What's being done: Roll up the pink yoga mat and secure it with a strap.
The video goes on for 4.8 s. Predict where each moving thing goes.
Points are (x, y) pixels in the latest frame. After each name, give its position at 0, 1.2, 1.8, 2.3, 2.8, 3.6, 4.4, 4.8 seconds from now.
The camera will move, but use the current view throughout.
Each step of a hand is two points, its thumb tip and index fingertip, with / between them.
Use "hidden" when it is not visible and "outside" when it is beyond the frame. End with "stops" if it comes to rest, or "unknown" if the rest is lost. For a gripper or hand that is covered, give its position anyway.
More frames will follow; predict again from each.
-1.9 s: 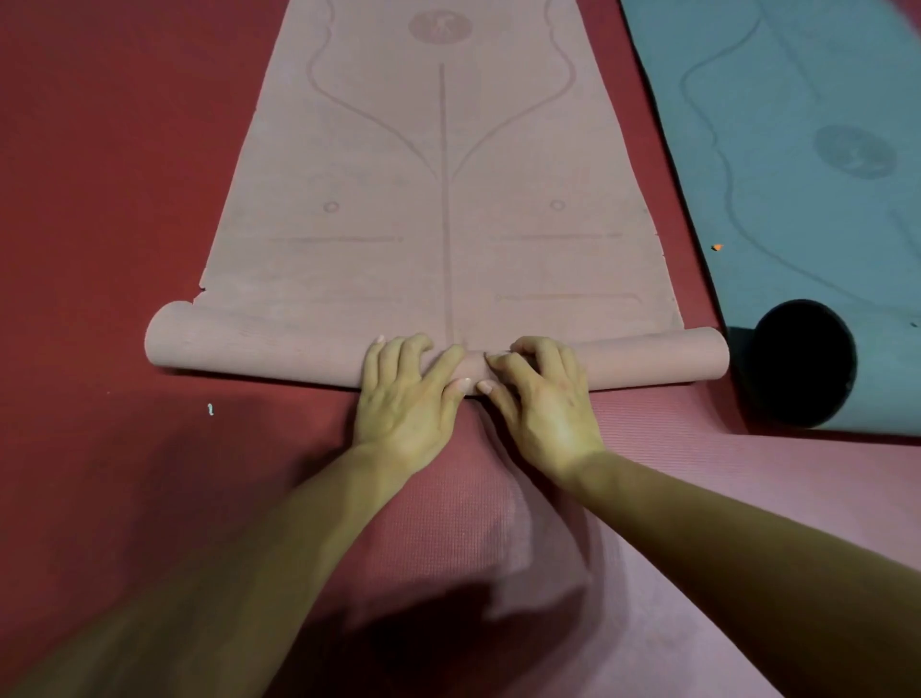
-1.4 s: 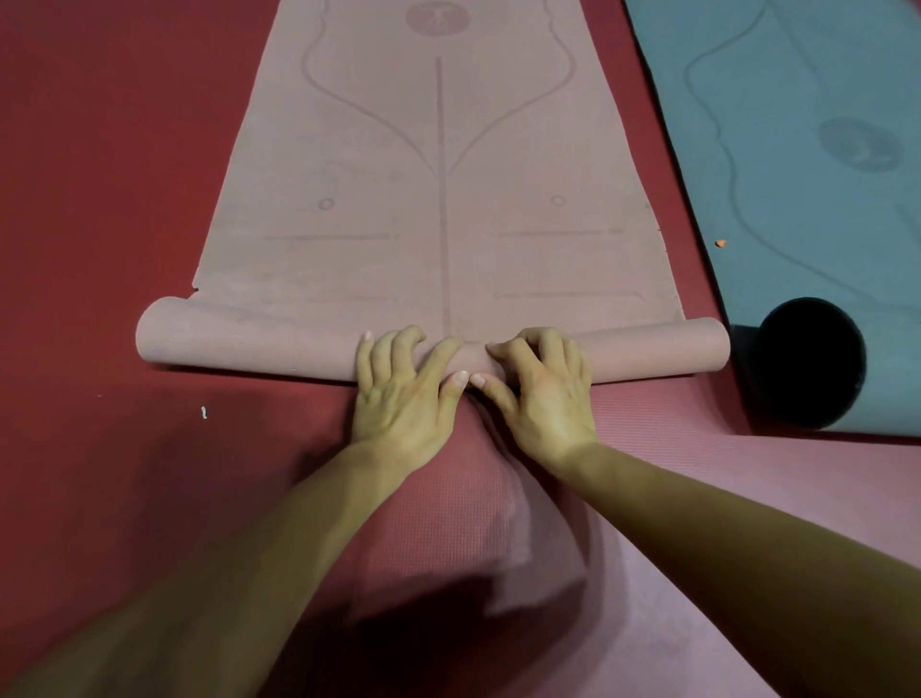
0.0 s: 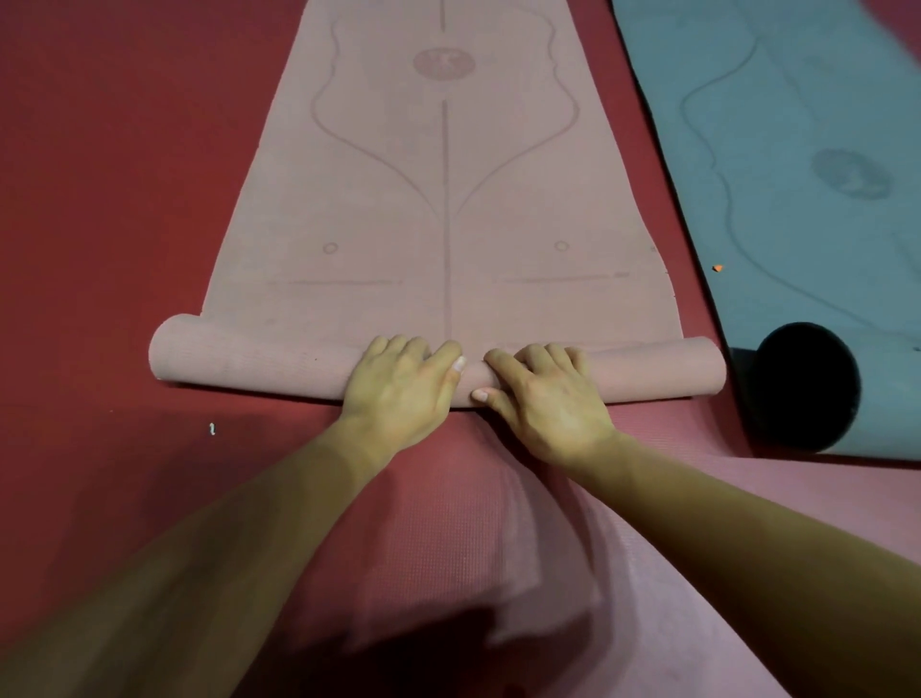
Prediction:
pink yoga mat: (443, 223) (440, 212) (438, 210) (436, 211) (431, 218) (465, 164) (461, 150) (459, 143)
left hand: (451, 360)/(435, 366) (454, 394)/(451, 363) (466, 370)/(458, 345) (462, 368)/(456, 341) (462, 344)/(455, 312) (463, 321)/(456, 298) (459, 289)/(450, 270) (459, 266)/(451, 250)
right hand: (482, 386)/(495, 363) (491, 394)/(488, 359) (494, 378)/(501, 347) (492, 364)/(498, 332) (492, 341)/(501, 314) (491, 319)/(497, 296) (492, 285)/(497, 262) (493, 282)/(501, 250)

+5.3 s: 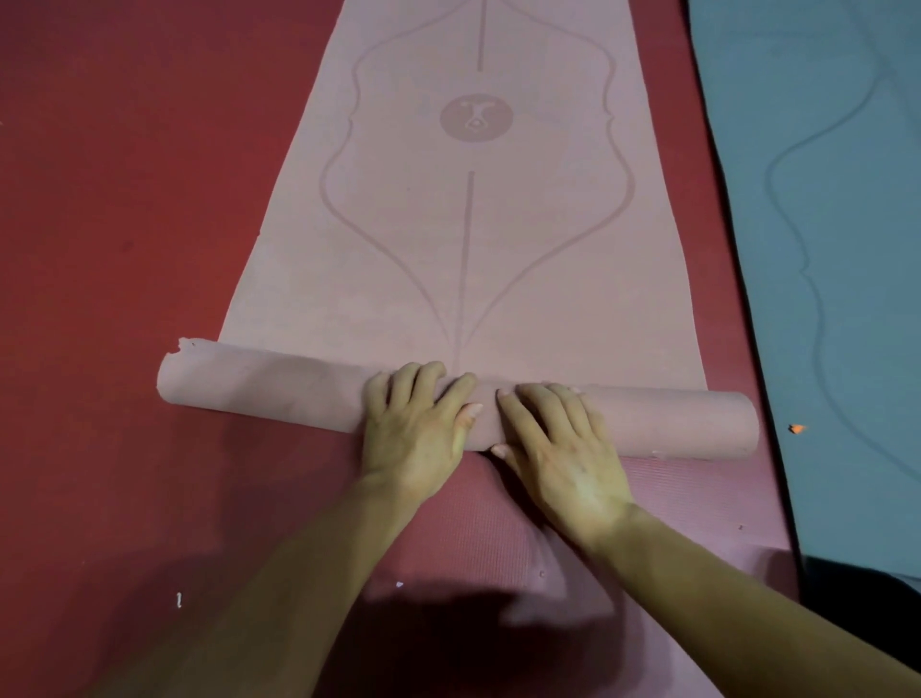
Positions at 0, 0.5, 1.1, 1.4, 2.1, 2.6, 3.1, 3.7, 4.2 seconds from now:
pink yoga mat: (468, 256) (464, 237) (452, 206) (456, 189) (468, 156) (472, 142) (479, 132) (487, 117) (494, 93)
left hand: (468, 401)/(460, 378) (466, 391)/(462, 364) (474, 336)/(467, 317) (485, 343)/(469, 316) (492, 321)/(477, 289) (495, 279)/(480, 257) (503, 255)/(486, 247) (517, 249)/(498, 230) (517, 242)/(499, 212)
right hand: (504, 440)/(515, 390) (504, 414)/(519, 364) (509, 374)/(521, 332) (511, 345)/(523, 309) (515, 326)/(523, 289) (513, 309)/(530, 267) (541, 302)/(551, 248) (552, 284)/(566, 228) (554, 236)/(569, 204)

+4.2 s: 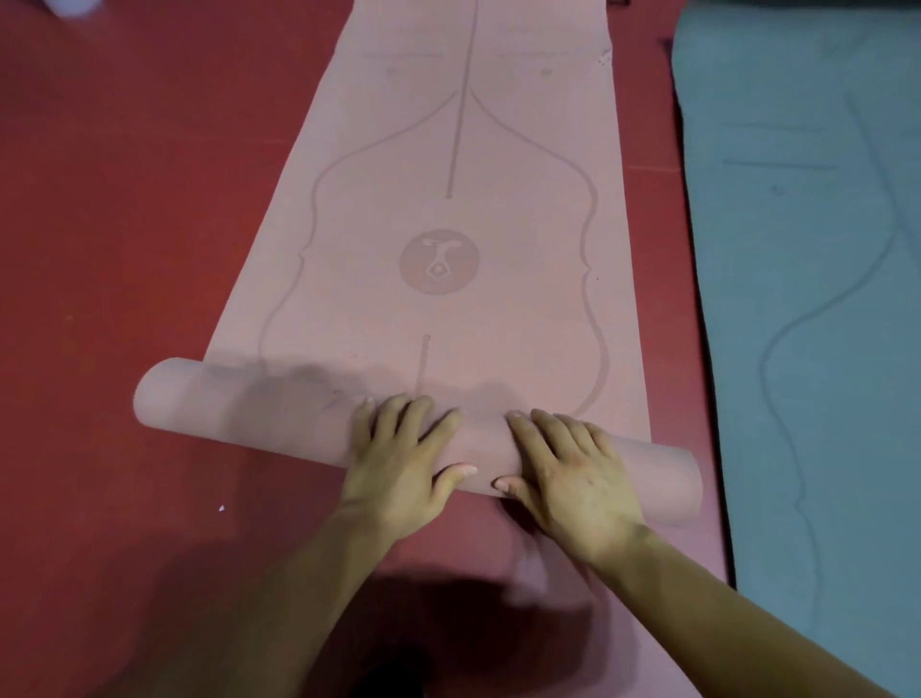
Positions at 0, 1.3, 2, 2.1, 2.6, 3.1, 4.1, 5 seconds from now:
pink yoga mat: (442, 288) (447, 250) (442, 224) (441, 220) (433, 201) (422, 171) (442, 144) (455, 112)
left hand: (462, 465)/(446, 416) (481, 402)/(467, 360) (492, 353)/(480, 322) (494, 340)/(481, 313) (497, 313)/(481, 288) (499, 304)/(492, 272) (501, 258)/(495, 225) (506, 202)/(493, 184)
right hand: (502, 473)/(525, 417) (509, 407)/(523, 356) (518, 365)/(539, 322) (516, 373)/(538, 322) (525, 336)/(545, 293) (521, 304)/(544, 267) (520, 266)/(546, 226) (525, 238)/(547, 198)

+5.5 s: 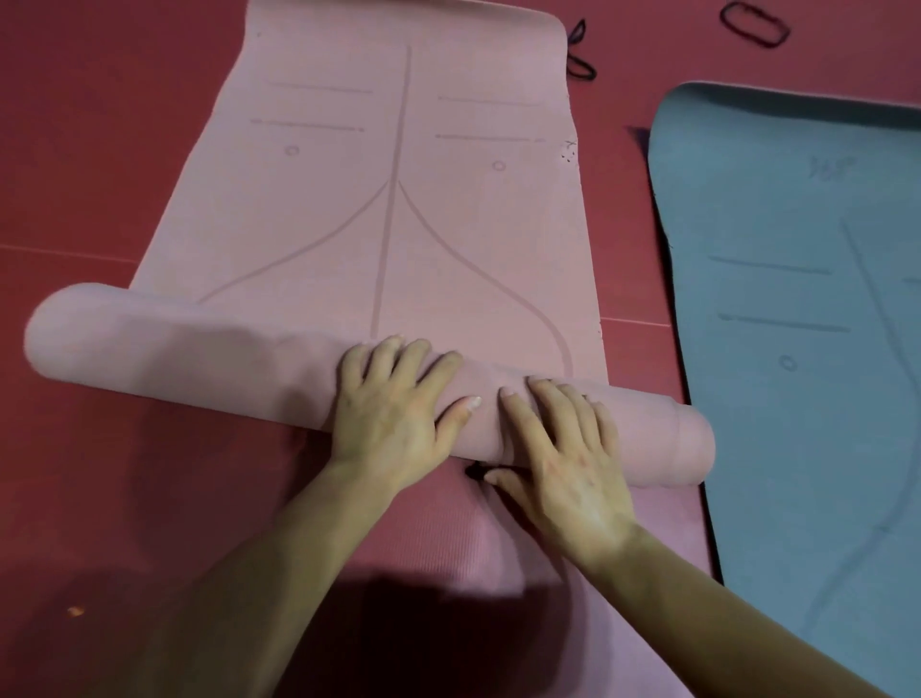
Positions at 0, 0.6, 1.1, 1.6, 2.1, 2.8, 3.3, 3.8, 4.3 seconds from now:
pink yoga mat: (381, 262) (407, 232) (410, 216) (403, 195) (398, 170) (394, 142) (385, 108) (393, 105) (397, 91)
left hand: (469, 391)/(444, 358) (466, 397)/(458, 335) (470, 368)/(472, 319) (484, 336)/(473, 295) (493, 287)/(478, 252) (495, 265)/(488, 231) (498, 207)/(491, 186) (489, 181)/(477, 164) (497, 146)/(484, 143)
right hand: (493, 463)/(521, 389) (499, 405)/(520, 344) (506, 364)/(521, 316) (510, 341)/(533, 295) (512, 320)/(538, 271) (512, 288)/(548, 237) (500, 243)/(542, 206) (493, 222)/(517, 186) (495, 186)/(527, 160)

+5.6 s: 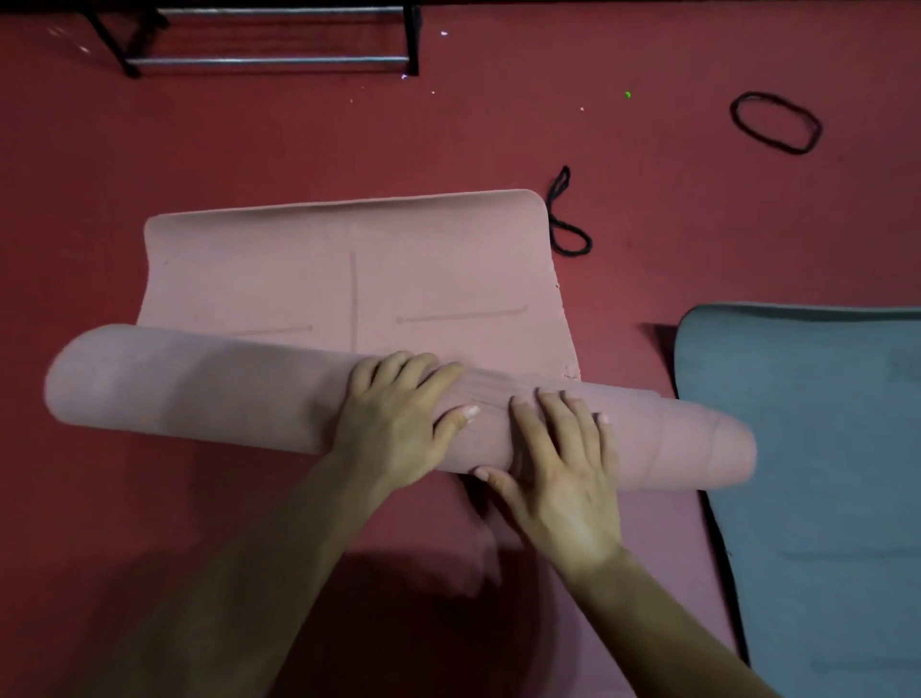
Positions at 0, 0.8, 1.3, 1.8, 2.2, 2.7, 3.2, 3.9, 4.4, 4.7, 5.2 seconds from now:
pink yoga mat: (381, 353) (386, 314) (396, 296) (403, 284) (393, 264) (372, 227) (394, 203) (412, 189) (429, 182) (431, 186) (423, 189)
left hand: (465, 405)/(449, 371) (450, 343)/(439, 306) (461, 300)/(446, 280) (458, 284)/(447, 261) (447, 285)/(442, 247) (458, 211)/(460, 194) (484, 157)/(493, 148) (520, 128)/(516, 110) (542, 127)/(546, 106) (541, 125)/(546, 113) (538, 125)/(544, 116)
right hand: (483, 463)/(525, 403) (479, 391)/(514, 336) (476, 360)/(509, 307) (480, 315)/(503, 276) (477, 287)/(508, 249) (462, 261)/(502, 216) (489, 187)/(525, 180) (548, 154)/(563, 167) (563, 138)/(565, 138) (553, 151)/(550, 163) (553, 155)/(544, 180)

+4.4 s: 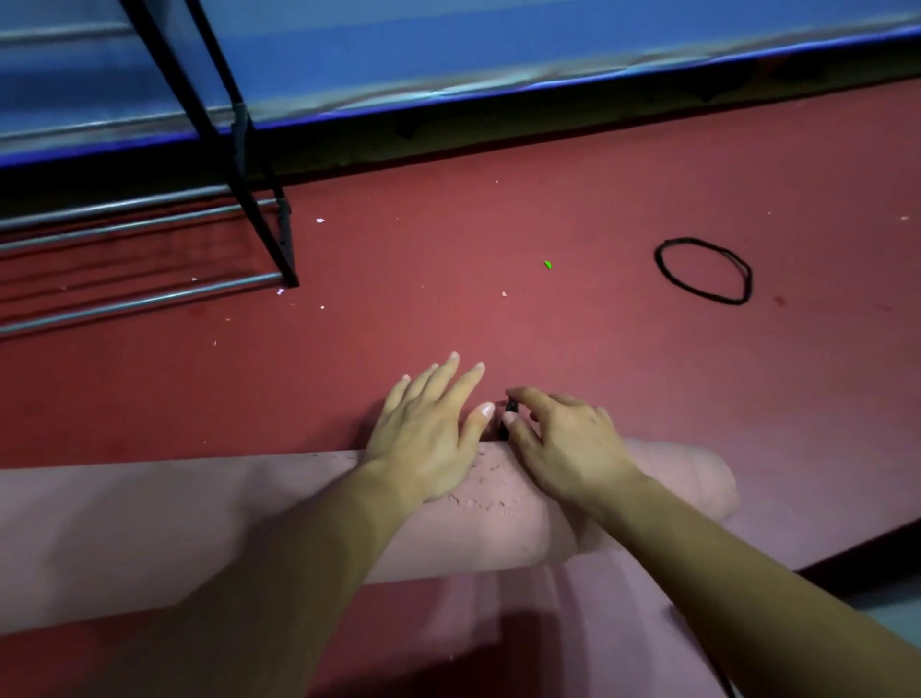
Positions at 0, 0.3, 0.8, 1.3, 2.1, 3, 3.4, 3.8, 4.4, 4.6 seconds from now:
pink yoga mat: (345, 518) (349, 518) (339, 526) (341, 540) (328, 563) (348, 571) (325, 584) (335, 593) (361, 608) (369, 614)
black elastic loop strap: (509, 414) (509, 414) (509, 414) (509, 414) (507, 455) (535, 422) (516, 452) (531, 494) (539, 518) (552, 541)
left hand: (481, 403)/(476, 358) (480, 406)/(478, 365) (477, 410)/(476, 371) (473, 425)/(471, 374) (499, 483)/(471, 413) (503, 484)/(466, 399) (489, 476)/(479, 393) (519, 531)/(537, 462) (556, 510)/(541, 452) (594, 529)/(580, 469)
right hand: (511, 410)/(509, 388) (500, 417)/(494, 407) (502, 425)/(493, 431) (503, 424)/(502, 380) (476, 434)/(480, 402) (535, 417)/(530, 409) (522, 488)/(523, 409) (550, 535)/(561, 490) (623, 555)/(629, 570) (640, 582)/(657, 617)

